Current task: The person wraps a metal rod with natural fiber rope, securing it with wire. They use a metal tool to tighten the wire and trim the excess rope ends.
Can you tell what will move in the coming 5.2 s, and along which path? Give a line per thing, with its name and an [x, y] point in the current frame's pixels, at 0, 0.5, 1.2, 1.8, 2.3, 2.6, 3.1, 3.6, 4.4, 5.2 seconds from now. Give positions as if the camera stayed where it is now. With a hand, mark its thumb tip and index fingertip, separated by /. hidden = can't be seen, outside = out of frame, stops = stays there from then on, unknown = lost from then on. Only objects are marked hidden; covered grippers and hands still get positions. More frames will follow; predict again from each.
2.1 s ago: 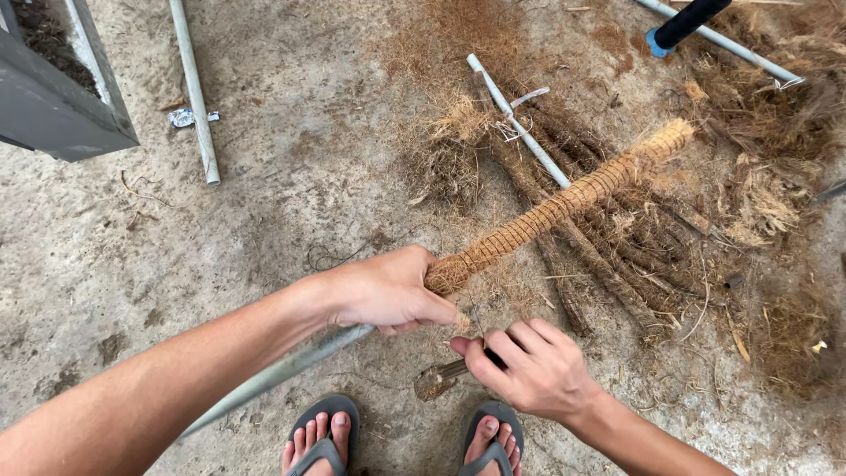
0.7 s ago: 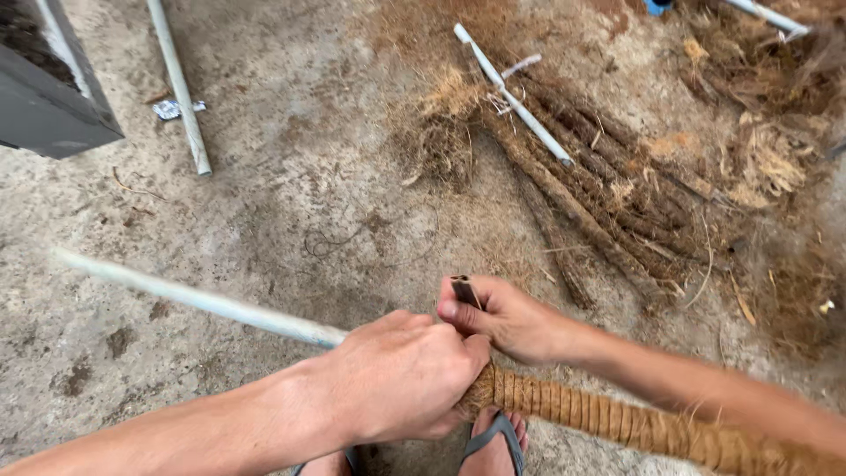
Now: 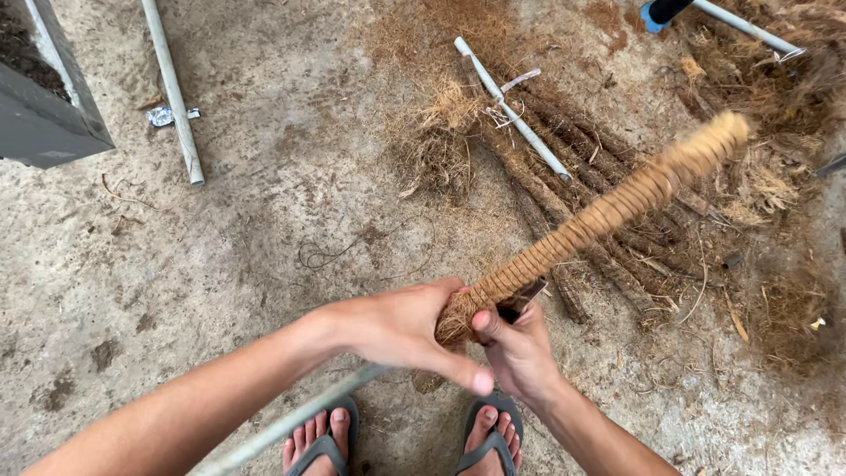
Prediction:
fiber-wrapped gray rod: [463, 312] [464, 295] [471, 308] [447, 306] [391, 368] [445, 386] [458, 414] [451, 316] [453, 307] [436, 305]
small flat wire-winding tool: [517, 303] [518, 295] [497, 358] [468, 381] [457, 381] [474, 329] [475, 341] [516, 335] [514, 317] [472, 362]
left hand: [474, 365]/[467, 311] [466, 298]/[471, 326] [461, 302]/[475, 345] [458, 319]/[431, 331] [441, 375]/[422, 382] [465, 408]/[441, 402] [464, 440]/[441, 424] [457, 328]/[449, 339] [459, 319]/[459, 323] [445, 321]/[442, 330]
right hand: [483, 316]/[474, 298] [483, 301]/[486, 298] [476, 340]/[497, 337] [466, 368]/[471, 367] [444, 376]/[461, 350] [459, 349]/[469, 333] [448, 346]/[461, 368] [497, 324]/[472, 319] [481, 301]/[482, 304] [478, 358]/[470, 350]

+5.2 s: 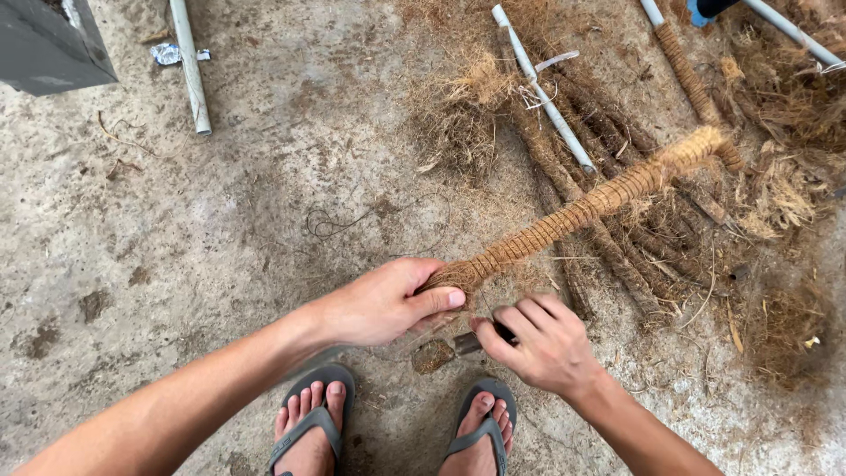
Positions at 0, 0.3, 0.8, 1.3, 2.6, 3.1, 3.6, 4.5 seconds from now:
fiber-wrapped gray rod: [456, 276] [453, 285] [397, 344] [482, 410] [483, 244] [483, 249] [485, 241] [484, 249]
small flat wire-winding tool: [484, 337] [471, 365] [464, 339] [492, 337] [511, 261] stops
left hand: [466, 295]/[458, 303] [458, 299]/[434, 299] [455, 363]/[441, 357] [480, 434]/[474, 409] [470, 239]/[465, 205] [479, 261]/[480, 242] [479, 263]/[479, 244] [469, 260]/[483, 246]
right hand: [490, 333]/[483, 325] [485, 360]/[481, 343] [477, 343]/[481, 331] [482, 358]/[483, 356] [498, 251]/[498, 266] [500, 248]/[498, 265] stops

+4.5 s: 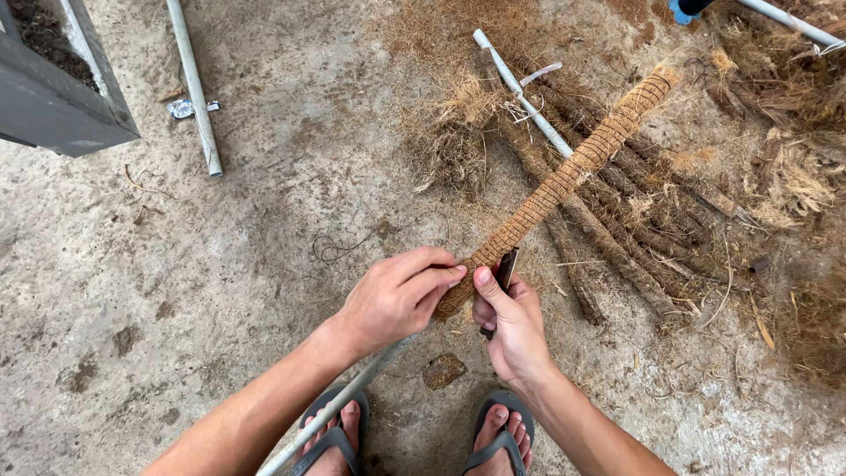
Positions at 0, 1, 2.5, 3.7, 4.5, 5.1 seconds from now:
fiber-wrapped gray rod: [467, 275] [467, 281] [485, 428] [496, 265] [467, 281] [452, 289]
small flat wire-winding tool: [501, 282] [483, 332] [513, 362] [509, 285] [517, 317] [472, 353]
left hand: [451, 285]/[459, 270] [457, 293]/[455, 278] [469, 460]/[476, 427] [474, 317]/[477, 270] [462, 300]/[471, 275] [450, 299]/[452, 279]
right hand: [484, 271]/[491, 286] [488, 320]/[485, 318] [502, 384]/[499, 376] [496, 286]/[483, 272] [494, 314]/[507, 308] [495, 349]/[479, 330]

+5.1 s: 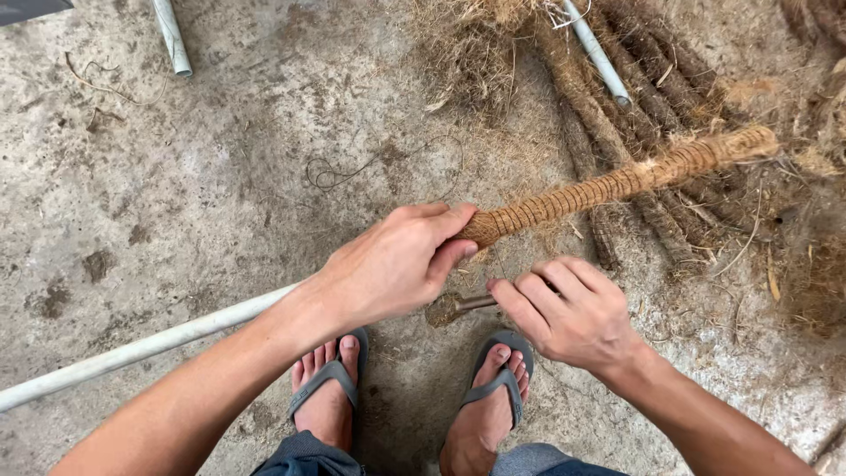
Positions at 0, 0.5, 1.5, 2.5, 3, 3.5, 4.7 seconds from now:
fiber-wrapped gray rod: [473, 230] [436, 297] [489, 299] [504, 214] [494, 226] [490, 226] [464, 228]
small flat wire-winding tool: [484, 301] [478, 340] [538, 264] [536, 237] [539, 239] [541, 235] [488, 303]
left hand: [471, 244]/[472, 216] [462, 319]/[457, 307] [486, 306]/[492, 274] [496, 250]/[493, 215] [475, 231]/[479, 208] [490, 244]/[479, 225] [469, 241]/[463, 224]
right hand: [510, 299]/[496, 279] [510, 321]/[492, 310] [524, 293]/[517, 286] [513, 227]/[515, 226] [496, 247]/[508, 244] [510, 245]/[519, 235] [493, 300]/[484, 290]

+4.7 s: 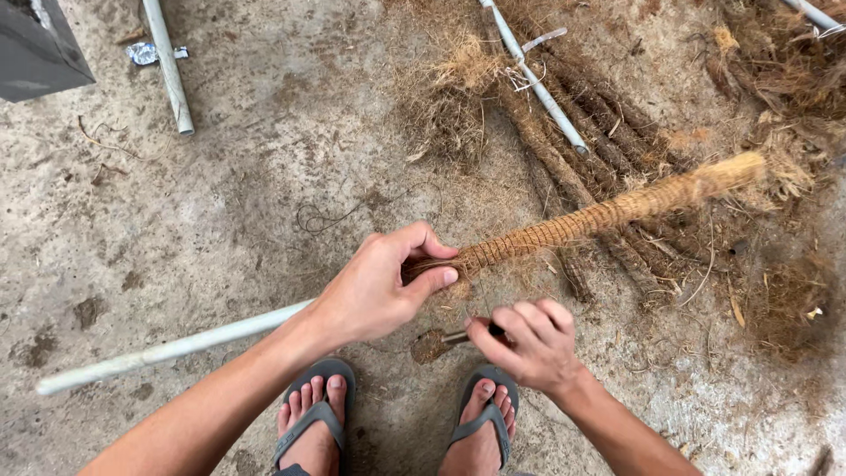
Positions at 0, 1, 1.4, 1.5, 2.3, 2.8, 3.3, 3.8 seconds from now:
fiber-wrapped gray rod: [449, 264] [486, 365] [483, 346] [481, 332] [470, 262] [451, 260] [433, 253] [446, 319]
small flat wire-winding tool: [476, 333] [501, 306] [506, 309] [507, 304] [470, 312] [469, 311] [464, 328] [455, 377]
left hand: [454, 276]/[449, 261] [470, 385]/[477, 370] [473, 369]/[476, 348] [472, 352]/[470, 333] [466, 277]/[460, 263] [452, 271]/[446, 258] [439, 269]/[441, 257] [445, 332]/[445, 325]
right hand: [480, 330]/[471, 321] [499, 334]/[498, 316] [498, 325]/[490, 325] [500, 327]/[492, 314] [497, 274]/[493, 270] [479, 301]/[473, 296] [481, 331]/[468, 316] [482, 363]/[473, 339]

